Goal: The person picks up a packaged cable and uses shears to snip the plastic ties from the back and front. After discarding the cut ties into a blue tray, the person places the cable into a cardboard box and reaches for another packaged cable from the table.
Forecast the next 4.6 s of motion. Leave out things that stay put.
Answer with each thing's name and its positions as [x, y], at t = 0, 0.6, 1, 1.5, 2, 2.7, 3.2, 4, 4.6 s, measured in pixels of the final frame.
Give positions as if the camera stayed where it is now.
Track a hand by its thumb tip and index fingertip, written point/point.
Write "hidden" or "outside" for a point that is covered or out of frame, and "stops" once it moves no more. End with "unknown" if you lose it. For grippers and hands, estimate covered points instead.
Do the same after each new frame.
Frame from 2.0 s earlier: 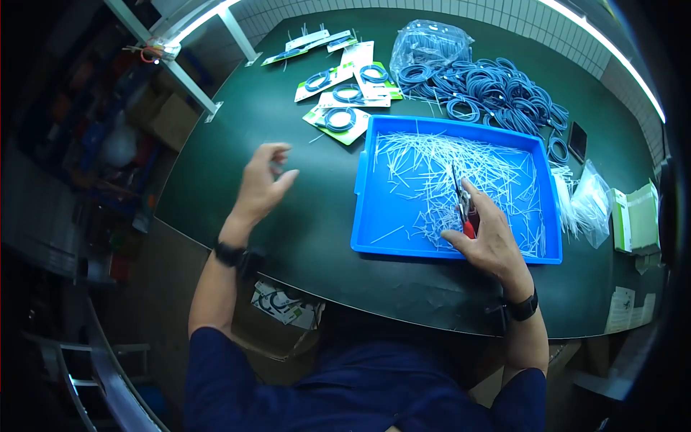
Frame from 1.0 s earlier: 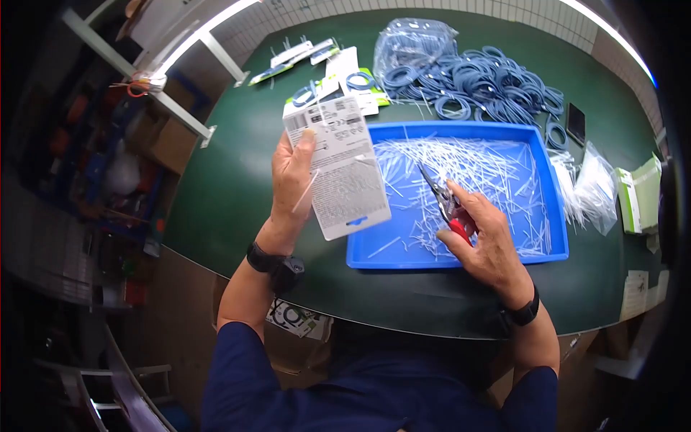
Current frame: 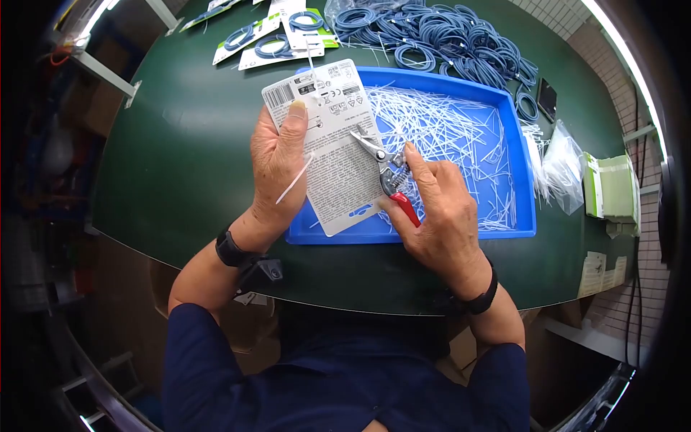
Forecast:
red-handled shears: [391, 175] [382, 185] [360, 198] [359, 201] [364, 197] [392, 167] [395, 162] [466, 148] [391, 183]
blue cable on green-white card: [328, 146] [328, 165] [328, 166] [329, 166] [333, 162] [356, 168] [365, 178] [392, 135] [319, 163]
left hand: [299, 106]/[312, 93] [312, 113]/[322, 109] [307, 110]/[321, 109] [306, 116]/[317, 107] [313, 110]/[325, 104] [329, 119]/[348, 107] [344, 123]/[361, 109] [353, 97]/[369, 94] [339, 108]/[353, 148]
right hand: [392, 200]/[410, 142] [383, 213]/[397, 163] [368, 226]/[372, 170] [364, 233]/[367, 177] [372, 227]/[375, 175] [392, 202]/[404, 139] [396, 197]/[413, 134] [447, 178]/[474, 119] [395, 222]/[408, 152]

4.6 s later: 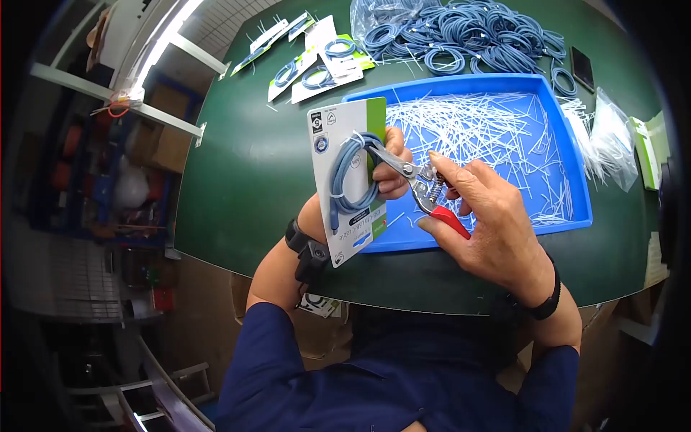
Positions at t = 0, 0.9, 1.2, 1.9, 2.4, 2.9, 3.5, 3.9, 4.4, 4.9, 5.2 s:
red-handled shears: [424, 187] [431, 197] [433, 194] [491, 187] [498, 198] [519, 209] [477, 167] [462, 166] [475, 164] [465, 152] [457, 165]
blue cable on green-white card: [348, 178] [362, 177] [359, 178] [420, 213] [428, 216] [421, 202] [223, 245] hidden hidden hidden hidden
blue cable on green-white card: [289, 72] [289, 72] [289, 72] [289, 72] [289, 72] [289, 72] [289, 72] [289, 72] [296, 69] [276, 64] [298, 89]
left hand: [363, 130]/[386, 161] [357, 104]/[384, 150] [363, 114]/[387, 158] [417, 139]/[445, 174] [432, 148]/[449, 180] [405, 134]/[427, 161] [195, 236]/[209, 233] [177, 242]/[180, 238] [290, 88]/[282, 70] [274, 80]/[262, 68] [266, 85]/[279, 75]
right hand: [436, 222]/[433, 156] [445, 230]/[441, 168] [449, 220]/[441, 164] [439, 204]/[468, 157] [452, 195]/[480, 165] [459, 213]/[482, 179] [459, 201]/[463, 158] [450, 201]/[453, 164] [465, 194]/[470, 142] [462, 181]/[465, 139] [457, 199]/[458, 135]

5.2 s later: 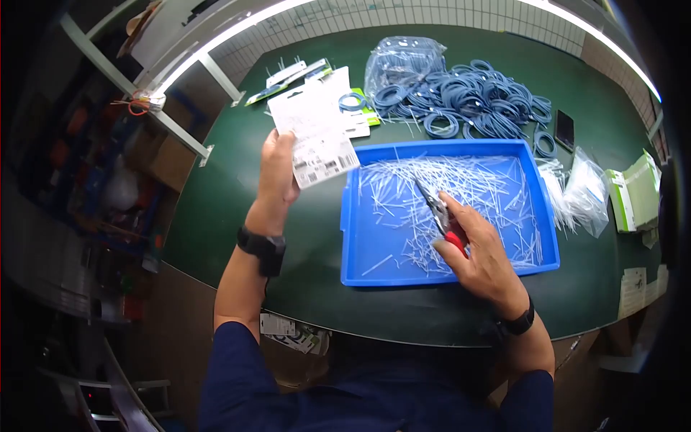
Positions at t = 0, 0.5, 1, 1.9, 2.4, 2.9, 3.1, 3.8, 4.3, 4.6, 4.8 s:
red-handled shears: [443, 216] [438, 213] [429, 219] [416, 237] [413, 238] [410, 233] [410, 234] [439, 213] [391, 255] stops
blue cable on green-white card: [313, 135] [380, 182] [374, 191] [367, 187] [373, 189] [384, 196] [384, 195] [357, 163] [306, 198] [305, 200] [305, 204]
left hand: [292, 127]/[303, 120] [366, 176]/[376, 158] [363, 189]/[368, 165] [348, 173]/[357, 159] [351, 175]/[364, 160] [368, 186]/[381, 169] [370, 185]/[382, 169] [351, 158]/[367, 168] [334, 158]/[341, 201] [328, 156]/[340, 204] [324, 159]/[343, 210]
right hand: [440, 243]/[445, 192] [436, 242]/[451, 192] [430, 246]/[445, 201] [420, 263]/[425, 217] [417, 262]/[422, 217] [415, 259]/[422, 211] [414, 259]/[422, 214] [436, 241]/[446, 188] [405, 279]/[399, 235] stops

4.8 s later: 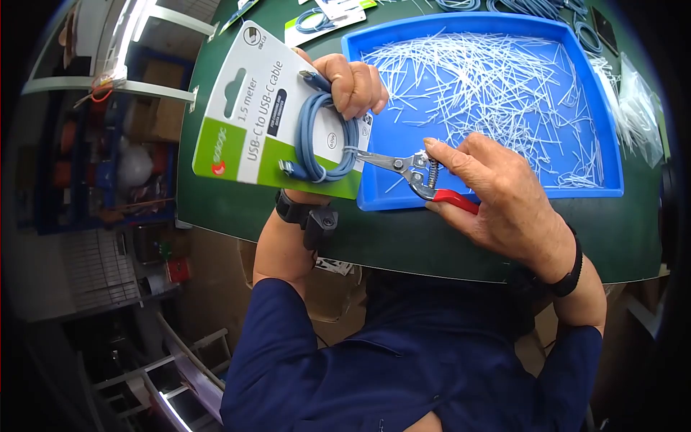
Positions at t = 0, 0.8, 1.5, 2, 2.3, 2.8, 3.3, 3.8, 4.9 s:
red-handled shears: [419, 174] [451, 154] [448, 196] [484, 122] [489, 115] [491, 114] [432, 137] stops
blue cable on green-white card: [286, 117] [319, 107] [379, 114] [346, 51] [354, 41] [344, 47] [361, 73] [368, 68] [362, 74]
left hand: [286, 48]/[332, 112] [305, 79]/[352, 98] [371, 77]/[401, 106] [309, 41]/[344, 39] [305, 49]/[344, 30] [297, 51]/[340, 24] [323, 57]/[358, 40] [335, 78]/[358, 51] [339, 78]/[355, 47]
right hand: [446, 201]/[430, 144] [436, 181]/[441, 134] [419, 184]/[437, 160] [461, 144]/[474, 110] [467, 142]/[477, 107] [468, 145]/[476, 100] [435, 179]/[436, 90] [442, 174]/[434, 96] [443, 163]/[442, 97]

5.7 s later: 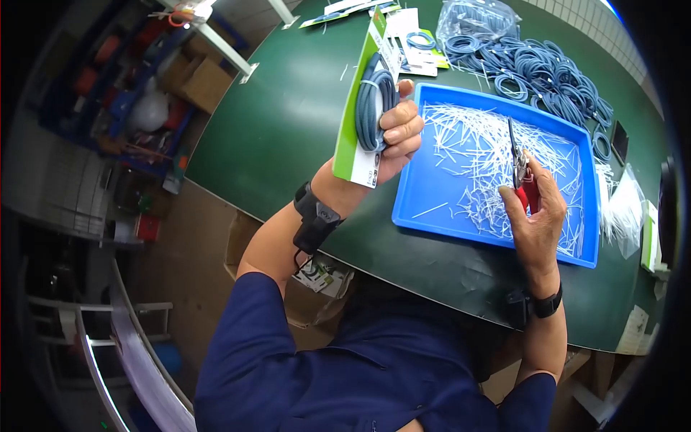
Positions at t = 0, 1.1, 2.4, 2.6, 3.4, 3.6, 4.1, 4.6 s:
red-handled shears: [519, 171] [511, 171] [498, 187] [497, 183] [530, 168] [527, 174] [520, 171] [535, 149]
blue cable on green-white card: [369, 105] [193, 254] hidden hidden hidden hidden hidden hidden
blue cable on green-white card: [324, 18] [324, 18] [324, 18] [324, 18] [320, 19] [320, 20] [314, 44] [294, 82]
cable card with white printed back: [369, 5] [369, 5] [369, 5] [369, 5] [370, 4] [370, 5] [366, 27] [354, 48]
left hand: [373, 84]/[414, 86] [177, 249]/[176, 241] [286, 126]/[291, 124] [333, 70]/[331, 68] [355, 20]/[357, 16] [351, 16]/[351, 12] [339, 47]/[342, 42] [341, 67]/[340, 53]
right hand: [502, 192]/[525, 154] [498, 186]/[511, 157] [484, 203]/[501, 169] [489, 204]/[504, 163] [519, 187]/[534, 152] [518, 194]/[531, 155] [511, 193]/[523, 151] [525, 167]/[532, 130]

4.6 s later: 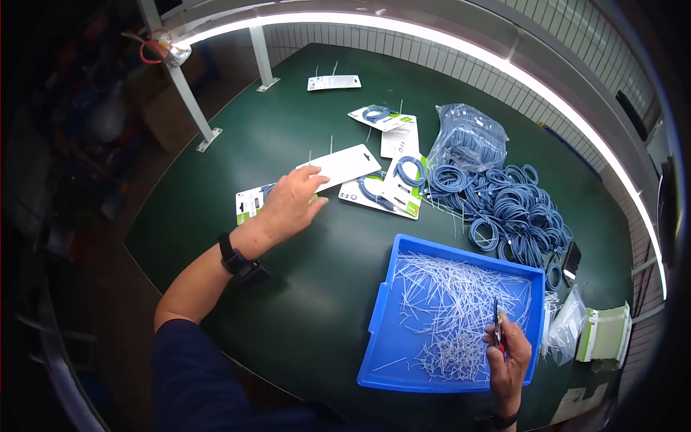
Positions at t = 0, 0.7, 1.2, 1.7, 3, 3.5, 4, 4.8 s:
red-handled shears: [499, 333] [339, 96] [336, 88] [333, 92] [324, 92] [323, 94] [325, 91] [375, 142]
cable card with white printed back: [339, 166] [324, 169] stops
cable card with white printed back: [334, 82] [334, 82] [334, 82] [333, 83] [326, 84] [328, 85] [326, 85] [350, 122]
left hand: [324, 200]/[325, 180] [289, 224]/[286, 196] [288, 222]/[285, 193] unknown
right hand: [486, 349]/[501, 314] [333, 105]/[352, 103] [331, 95]/[347, 91] [328, 101]/[344, 96] [319, 99]/[335, 94] [317, 102]/[334, 99] [322, 101]/[334, 97] [371, 150]/[384, 125]

